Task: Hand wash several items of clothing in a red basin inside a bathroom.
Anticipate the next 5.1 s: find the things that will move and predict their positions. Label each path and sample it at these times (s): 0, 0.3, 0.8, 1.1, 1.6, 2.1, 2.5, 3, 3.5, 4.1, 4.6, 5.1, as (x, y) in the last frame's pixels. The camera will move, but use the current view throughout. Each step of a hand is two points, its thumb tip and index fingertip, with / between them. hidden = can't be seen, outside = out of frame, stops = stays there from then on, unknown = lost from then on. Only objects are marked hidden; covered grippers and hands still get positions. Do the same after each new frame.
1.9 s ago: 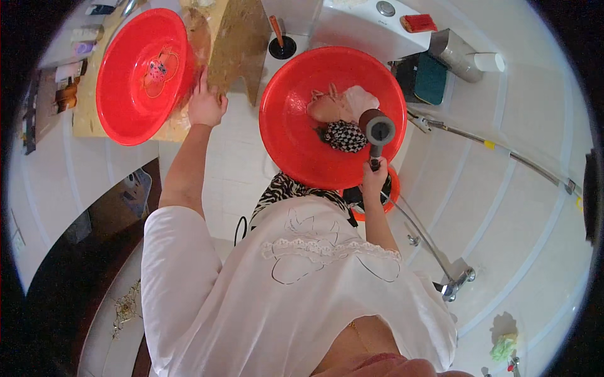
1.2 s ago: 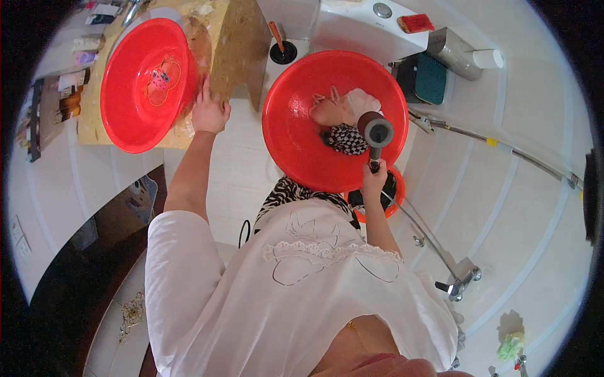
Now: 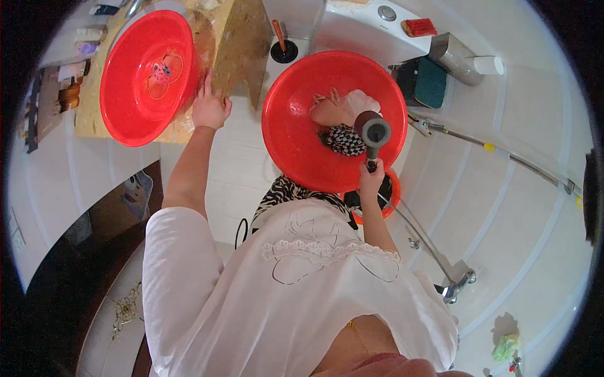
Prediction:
gray handheld shower head: (375, 135) (379, 136) (378, 134) (378, 133) (382, 127) (371, 122) (352, 122) (357, 124) (356, 124) (364, 105) (371, 107) (373, 107)
right hand: (363, 164)/(369, 163) (366, 163)/(371, 163) (366, 163)/(372, 162) (366, 162)/(372, 161) (366, 156)/(371, 156) (358, 153)/(363, 148) (348, 156)/(354, 149) (348, 157)/(355, 150) (348, 157)/(355, 148) (355, 137)/(361, 130) (359, 139)/(365, 133) (362, 137)/(367, 132)

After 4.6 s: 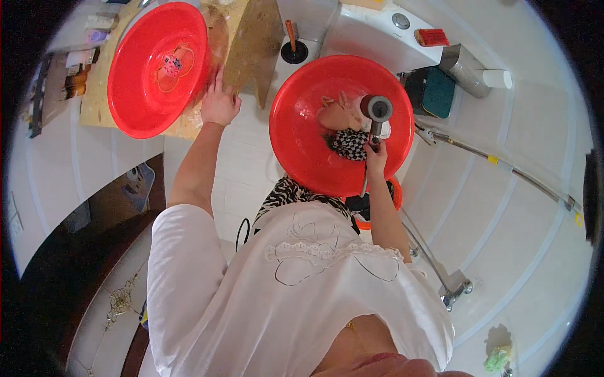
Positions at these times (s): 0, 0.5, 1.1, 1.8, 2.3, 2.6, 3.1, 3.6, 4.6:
gray handheld shower head: (378, 114) (381, 114) (387, 114) (389, 115) (385, 114) (381, 112) (372, 108) (364, 106) (379, 112)
right hand: (366, 145)/(371, 139) (369, 143)/(374, 138) (371, 144)/(376, 140) (374, 143)/(378, 141) (372, 142)/(376, 139) (367, 140)/(373, 136) (359, 139)/(365, 135) (352, 138)/(358, 133) (361, 142)/(366, 137)

